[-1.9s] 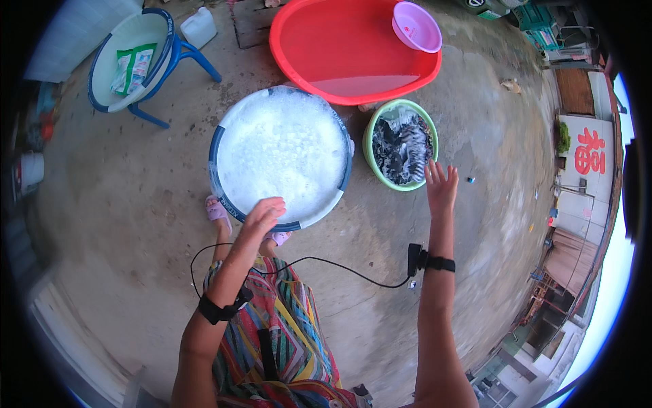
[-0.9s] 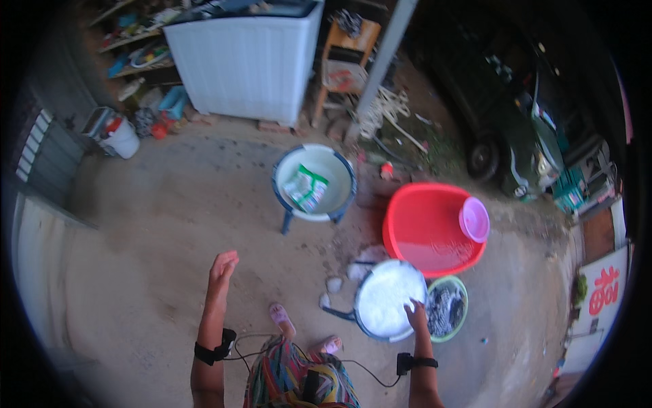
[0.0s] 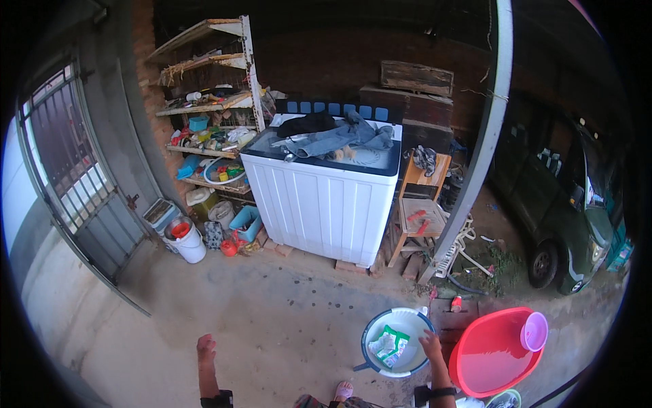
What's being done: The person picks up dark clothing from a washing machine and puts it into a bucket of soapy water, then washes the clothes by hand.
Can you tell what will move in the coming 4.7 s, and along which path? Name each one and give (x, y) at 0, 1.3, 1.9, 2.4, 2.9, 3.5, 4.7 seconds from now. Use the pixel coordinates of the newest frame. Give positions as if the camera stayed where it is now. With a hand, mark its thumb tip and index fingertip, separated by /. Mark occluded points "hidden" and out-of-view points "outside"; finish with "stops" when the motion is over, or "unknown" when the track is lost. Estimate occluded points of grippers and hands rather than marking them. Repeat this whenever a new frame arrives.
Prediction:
black garment: (307, 124) (307, 124) (268, 129) (261, 136) (249, 143) (268, 147) (259, 167)
blue denim shorts: (341, 138) (341, 138) (341, 138) (347, 158) (352, 95) (382, 119) (383, 160)
left hand: (211, 341)/(210, 336) (244, 142)/(249, 142) (268, 126)/(278, 128) (259, 134)/(267, 137) (257, 137)/(264, 140) (256, 140)/(263, 142) (249, 156)/(254, 157)
right hand: (419, 340)/(424, 331) (322, 128)/(326, 114) (268, 122)/(266, 121) (362, 143)/(373, 132) (373, 78)/(375, 79) (406, 83)/(411, 84) (406, 125)/(410, 121)

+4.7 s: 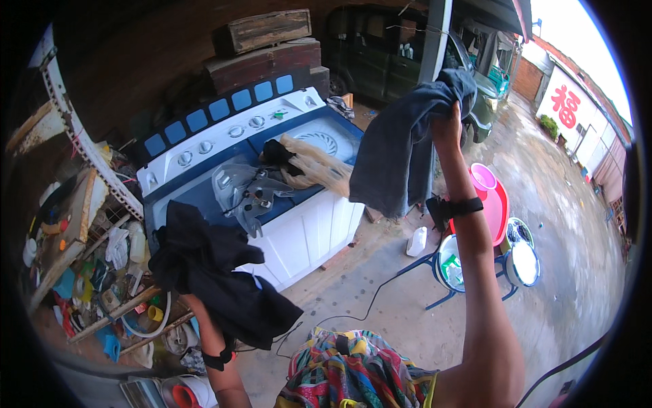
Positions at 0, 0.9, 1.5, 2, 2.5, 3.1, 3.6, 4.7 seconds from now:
black garment: (219, 273) (346, 291) (541, 296) (546, 313) (539, 268) (511, 276) (508, 276) hidden
blue denim shorts: (407, 143) (483, 291) (474, 315) (496, 353) (533, 301) (534, 263) (518, 274) (520, 267)
left hand: (197, 278)/(200, 269) (365, 259)/(365, 253) (539, 299)/(542, 296) (554, 293)/(555, 289) (540, 252)/(540, 257) (513, 276)/(507, 274) (519, 279)/(516, 267) (521, 258)/(516, 256)
right hand: (456, 100)/(441, 89) (519, 286)/(506, 277) (509, 327)/(503, 317) (533, 341)/(527, 337) (558, 285)/(551, 283) (550, 252)/(545, 254) (534, 273)/(537, 266) (531, 266)/(529, 262)

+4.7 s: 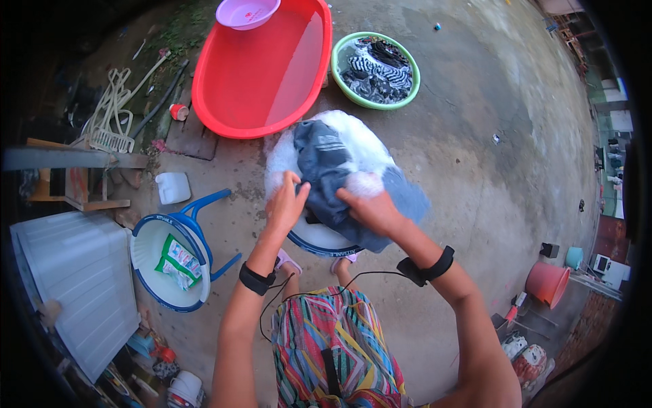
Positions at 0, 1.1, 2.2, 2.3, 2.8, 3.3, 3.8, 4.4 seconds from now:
blue denim shorts: (341, 184) (339, 196) (346, 190) (345, 188) (340, 194) (331, 190) (330, 193) (334, 202)
left hand: (310, 189)/(300, 182) (326, 206)/(324, 205) (337, 210)/(316, 201) (341, 204)/(320, 204) (321, 200)/(318, 199) (310, 213)/(304, 196) (331, 205)/(314, 207) (324, 196)/(315, 204)
right hand: (347, 208)/(343, 193) (342, 180)/(356, 174) (303, 232)/(299, 221) (302, 232)/(299, 218) (353, 180)/(364, 169) (322, 210)/(327, 181) (338, 189)/(356, 164) (333, 182)/(345, 179)

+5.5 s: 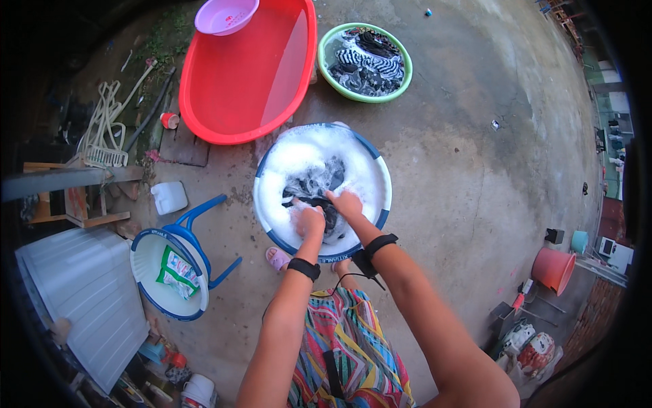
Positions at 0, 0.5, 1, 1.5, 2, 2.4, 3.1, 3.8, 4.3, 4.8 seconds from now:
blue denim shorts: (318, 194) (330, 209) (332, 206) (328, 185) (326, 192) (328, 203) (328, 220) (330, 200) (331, 203) (333, 222)
left hand: (318, 206)/(294, 200) (311, 200)/(310, 204) (312, 194)/(310, 197) (292, 182)/(292, 178) (318, 201)/(301, 186) (320, 192)/(306, 182) (321, 183)/(318, 179) (346, 231)/(347, 213) (323, 214)/(314, 191) (324, 190)/(317, 183)
right hand: (324, 193)/(342, 200) (325, 194)/(339, 198) (327, 195)/(339, 195) (336, 208)/(341, 190) (327, 216)/(339, 195) (326, 196)/(335, 188) (328, 185)/(335, 182) (352, 180)/(354, 180) (332, 196)/(343, 173) (331, 184)/(334, 174)

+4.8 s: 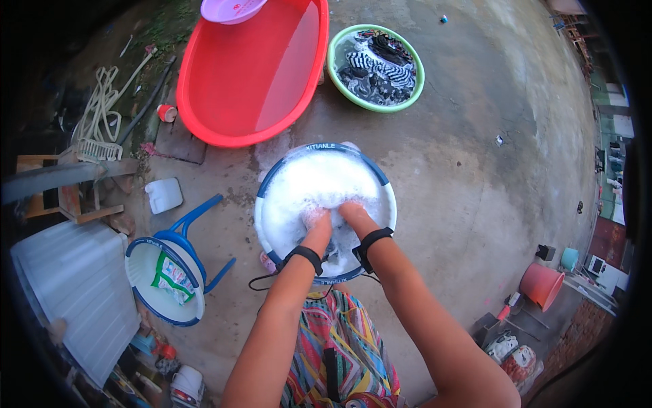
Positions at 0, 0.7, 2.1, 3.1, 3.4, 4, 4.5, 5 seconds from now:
blue denim shorts: (332, 237) (329, 224) (338, 232) (339, 208) (331, 212) (332, 225) (337, 212) (324, 215)
left hand: (325, 205)/(318, 196) (311, 226)/(308, 204) (324, 207)/(318, 201) (334, 224)/(312, 199) (328, 207)/(317, 197) (322, 198)/(319, 198) (330, 224)/(316, 197) (323, 230)/(311, 208)
right hand: (333, 198)/(336, 187) (346, 227)/(347, 210) (336, 200)/(347, 194) (344, 231)/(365, 210) (329, 208)/(344, 199) (334, 210)/(343, 196) (350, 226)/(355, 206) (327, 248)/(329, 231)

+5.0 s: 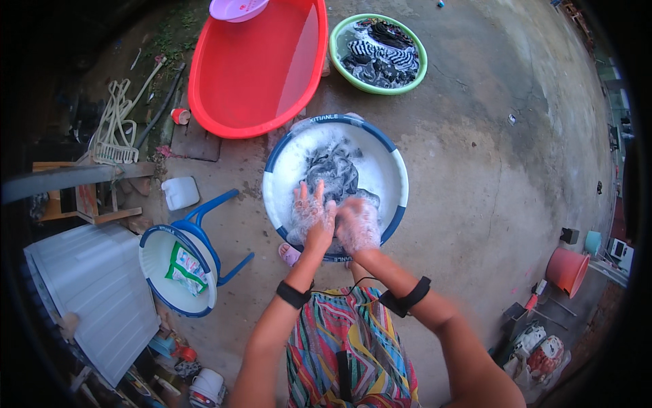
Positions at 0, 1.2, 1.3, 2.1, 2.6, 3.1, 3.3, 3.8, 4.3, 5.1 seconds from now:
blue denim shorts: (334, 189) (340, 211) (342, 211) (327, 198) (334, 205) (341, 197) (341, 200) (349, 210) (342, 186) (355, 216)
left hand: (334, 203)/(320, 182) (331, 166)/(329, 164) (336, 165)/(332, 157) (341, 255)/(339, 236) (323, 247)/(316, 234) (342, 211)/(324, 191) (332, 190)/(324, 180) (334, 186)/(326, 177) (311, 183)/(320, 180) (324, 217)/(324, 184)
right hand: (339, 223)/(340, 205) (348, 183)/(356, 176) (348, 180)/(355, 174) (347, 197)/(355, 182) (341, 257)/(337, 237) (347, 203)/(357, 179) (341, 192)/(345, 175) (339, 180)/(335, 166) (344, 201)/(347, 193) (380, 168)/(365, 168)

